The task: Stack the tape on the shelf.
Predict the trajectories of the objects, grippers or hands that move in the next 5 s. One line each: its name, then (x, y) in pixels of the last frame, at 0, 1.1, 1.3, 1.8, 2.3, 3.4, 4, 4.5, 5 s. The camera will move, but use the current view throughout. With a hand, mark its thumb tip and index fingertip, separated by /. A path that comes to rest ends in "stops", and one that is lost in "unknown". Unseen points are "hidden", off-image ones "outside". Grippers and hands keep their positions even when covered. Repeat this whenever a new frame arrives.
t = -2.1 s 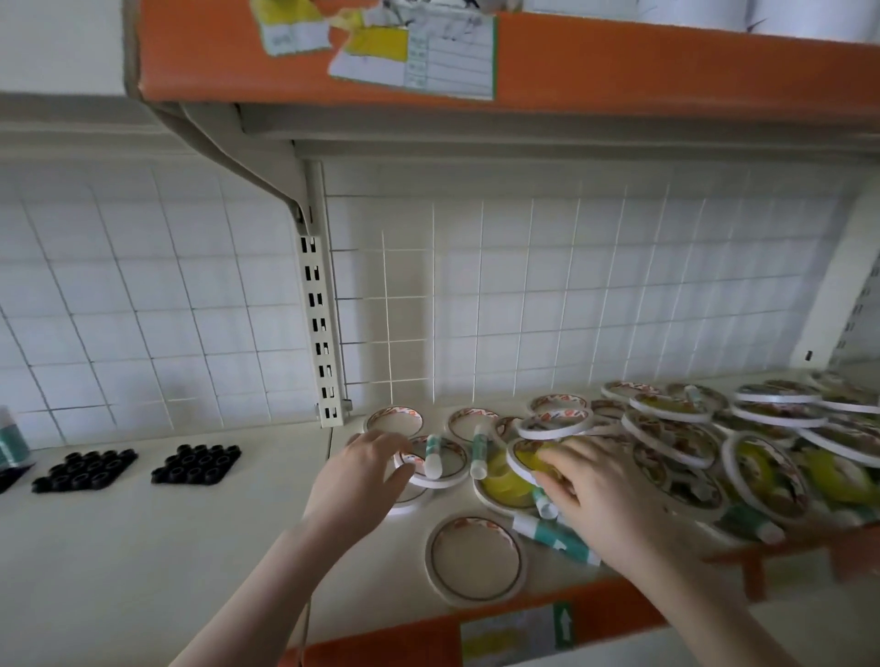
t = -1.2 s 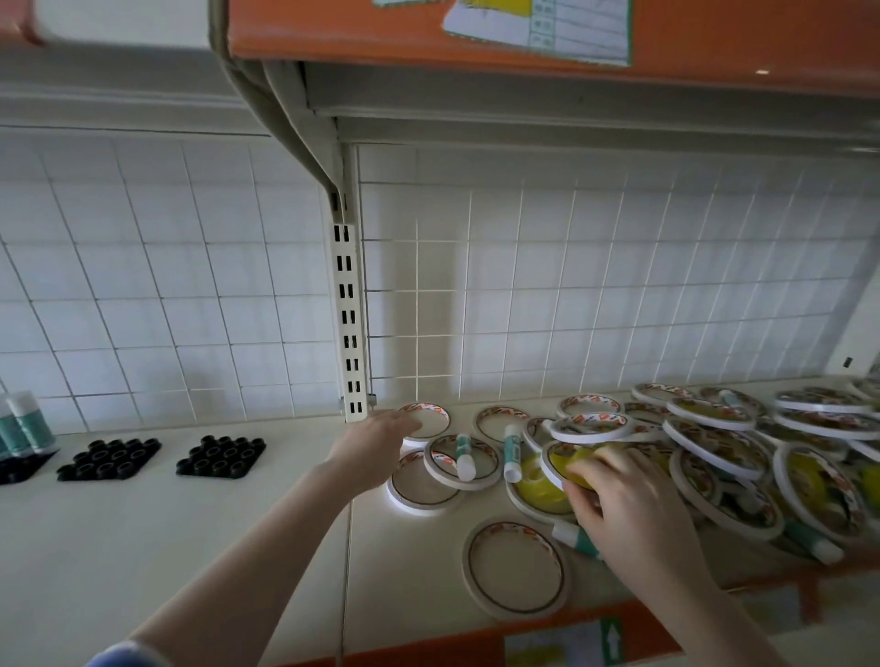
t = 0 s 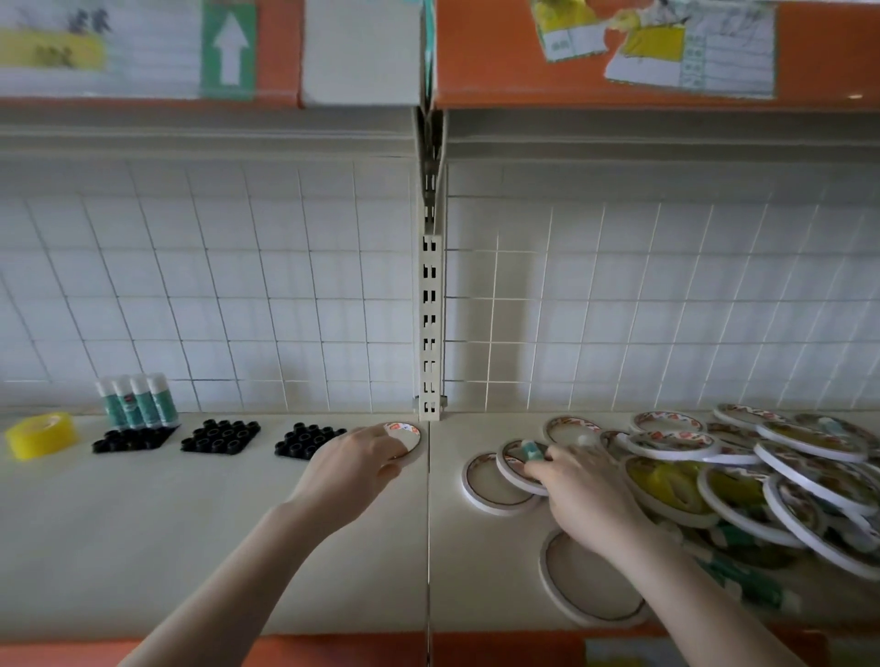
white tape roll with orange-printed core: (395, 441) (78, 469) outside outside outside outside outside outside outside
green and white glue stick: (533, 452) (310, 449) (203, 441) (110, 413) (118, 408) (96, 415) stops
left hand: (399, 453)/(399, 452) (90, 523)/(99, 504) outside outside outside outside outside outside outside
right hand: (561, 467)/(527, 461) (297, 439)/(304, 425) (182, 429)/(190, 416) (86, 396)/(93, 388) (95, 382)/(103, 381) (62, 376)/(74, 374) outside outside outside

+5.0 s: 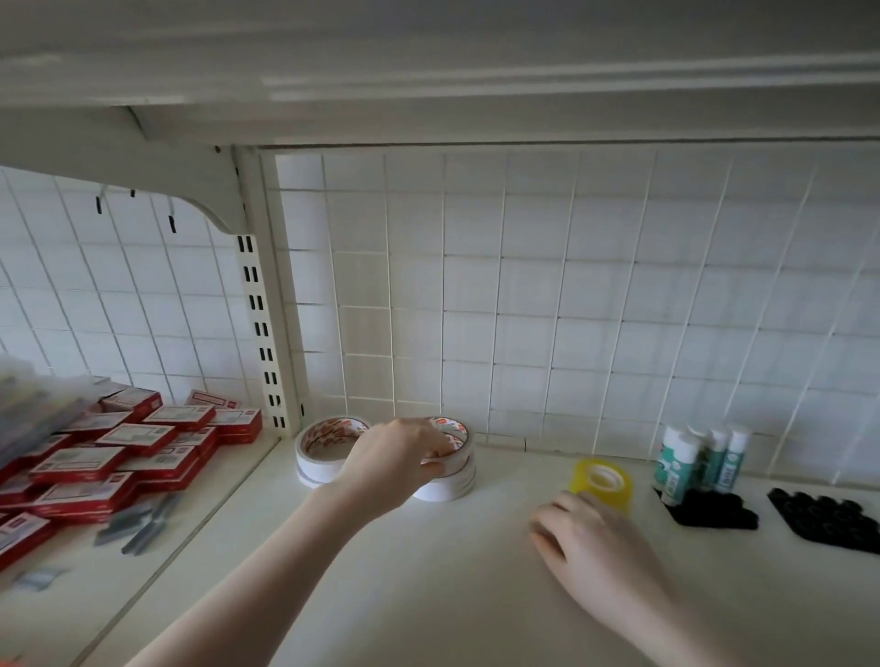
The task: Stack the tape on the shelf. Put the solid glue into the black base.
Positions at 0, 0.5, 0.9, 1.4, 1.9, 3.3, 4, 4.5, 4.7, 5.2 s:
left hand: (446, 453)/(438, 452) (447, 466)/(435, 458) (442, 473)/(436, 465) (446, 470)/(449, 460) (423, 523)/(428, 491) outside outside outside outside outside
right hand: (536, 567)/(547, 559) (537, 561)/(548, 556) (539, 554)/(549, 553) (542, 546)/(553, 555) (673, 604)/(676, 572) outside outside outside outside outside

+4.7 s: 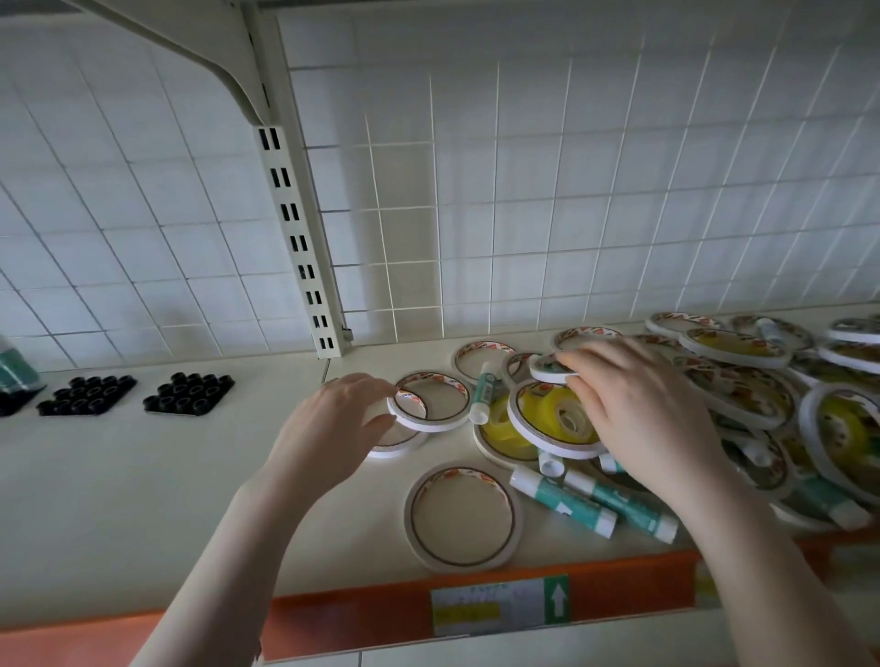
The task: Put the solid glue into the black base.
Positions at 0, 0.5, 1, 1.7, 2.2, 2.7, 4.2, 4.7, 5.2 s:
white tape roll with orange-printed core: (567, 366) (574, 353) (603, 349) (610, 355) (507, 368) (241, 408) (44, 377) (58, 376) (59, 378)
green and white glue stick: (483, 393) (483, 393) (483, 393) (478, 396) (346, 382) outside outside outside outside
left hand: (389, 408)/(401, 386) (394, 415)/(413, 382) (472, 379)/(475, 382) (489, 372)/(495, 351) (356, 369)/(350, 332) outside outside outside outside
right hand: (580, 384)/(570, 362) (574, 386)/(579, 386) (609, 399)/(608, 390) (615, 403)/(619, 394) (505, 411)/(509, 406) (225, 468)/(212, 463) (32, 425)/outside (43, 414)/(11, 412) (42, 416)/(14, 414)

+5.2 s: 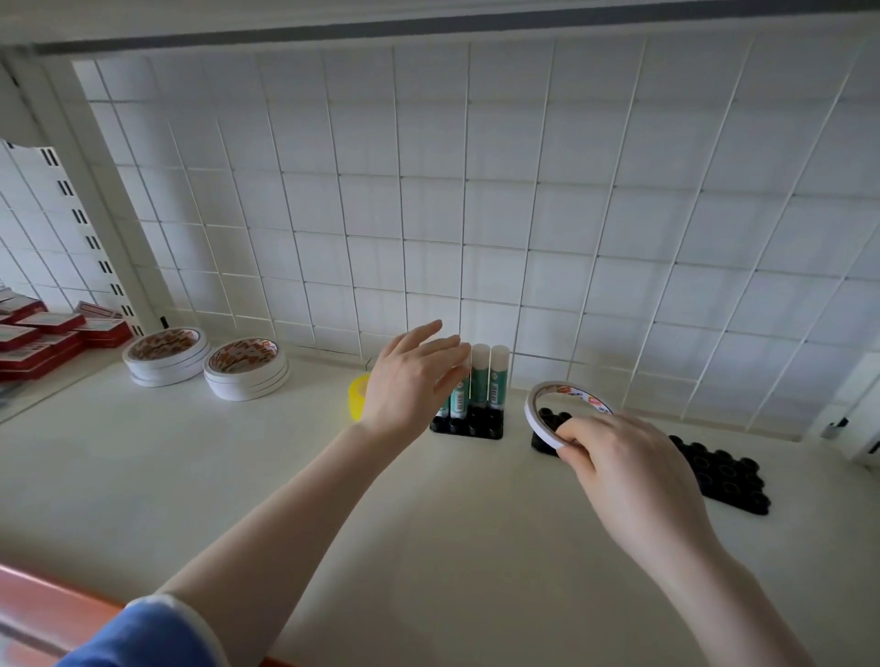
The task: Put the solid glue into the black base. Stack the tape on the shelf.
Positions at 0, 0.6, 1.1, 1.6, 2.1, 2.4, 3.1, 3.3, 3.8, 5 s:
white tape roll with orange-printed core: (571, 417) (488, 363) (219, 331) (159, 328) (154, 341) stops
left hand: (462, 364)/(462, 360) (306, 362)/(303, 347) (29, 406)/(25, 390) (11, 409)/(17, 395) (1, 403)/(20, 391) (3, 405)/(19, 393) (0, 401)/(22, 386) (17, 410)/(30, 393) (216, 460)/(215, 434) outside
right hand: (573, 463)/(579, 461) (488, 421)/(493, 417) (205, 368)/(201, 369) (138, 334)/(150, 340) (138, 347)/(147, 353) (148, 354)/(144, 357) (144, 337)/(145, 326) (195, 339)/(200, 329) (479, 524)/(487, 482) outside

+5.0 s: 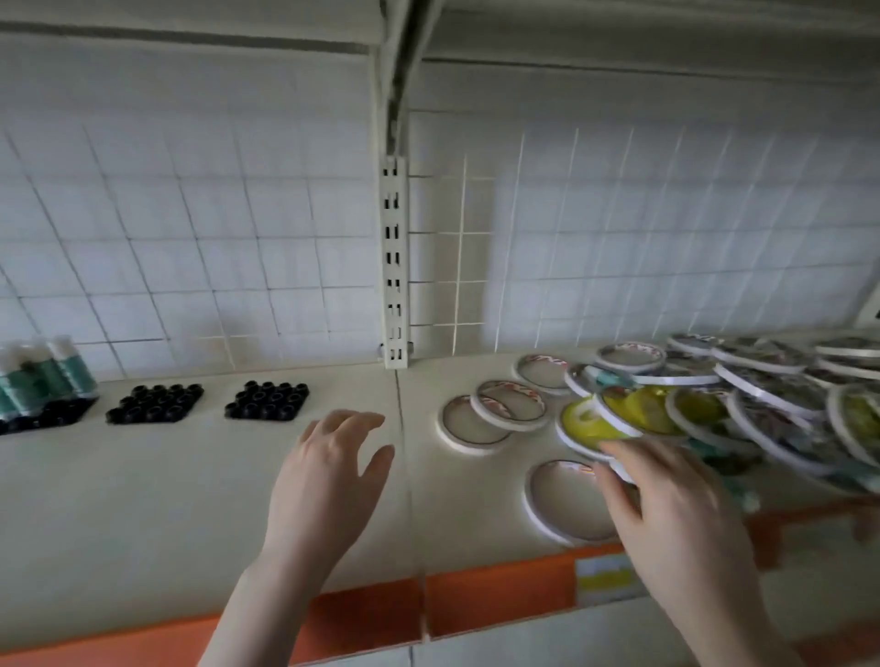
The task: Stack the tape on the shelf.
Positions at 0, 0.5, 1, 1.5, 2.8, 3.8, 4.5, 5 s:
white tape roll with orange-printed core: (770, 389) (770, 389) (775, 383) (782, 374) (707, 361) outside outside outside
white tape roll with orange-printed core: (677, 374) (677, 374) (677, 374) (677, 374) (555, 348) outside outside outside
left hand: (388, 439)/(381, 411) (502, 424)/(498, 398) (619, 374)/(615, 349) (638, 361)/(631, 337) (569, 377)/(560, 376) outside outside outside
right hand: (604, 475)/(607, 459) (722, 422)/(707, 410) (782, 409)/(788, 392) (788, 408)/(789, 392) (706, 398)/(707, 384) outside outside outside

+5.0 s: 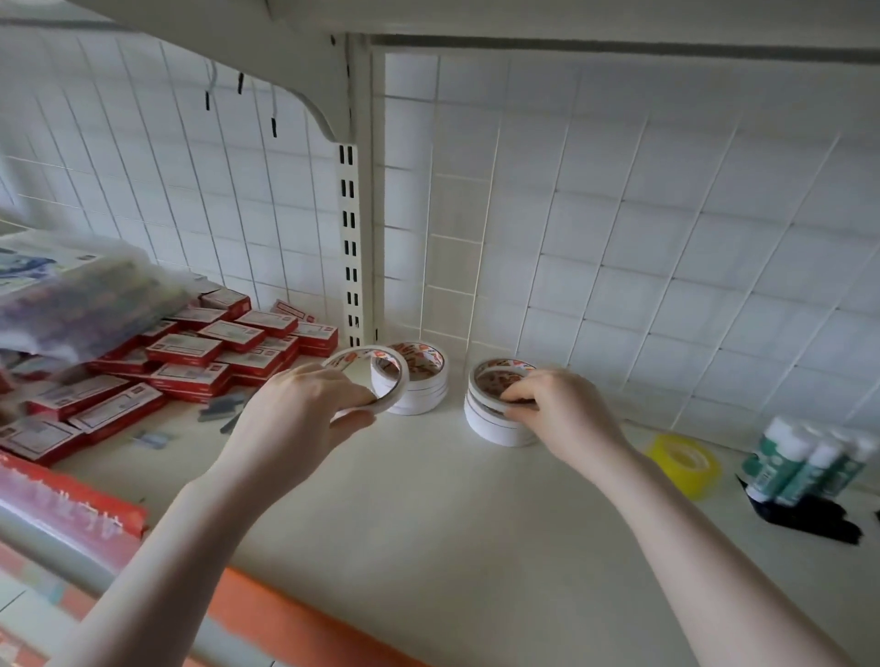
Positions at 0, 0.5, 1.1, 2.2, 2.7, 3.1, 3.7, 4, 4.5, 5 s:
white tape roll with orange-printed core: (364, 380) (373, 367) (402, 348) (414, 355) (415, 360) (415, 360) hidden hidden hidden hidden
left hand: (366, 425)/(366, 415) (373, 407)/(375, 399) (409, 371)/(402, 369) (417, 377)/(409, 380) (442, 438)/(437, 402) (611, 616)/(597, 556) outside outside outside outside
right hand: (510, 406)/(508, 410) (509, 418)/(497, 410) (524, 400)/(513, 367) (561, 440)/(550, 406) (721, 534)/(730, 502) outside outside unknown

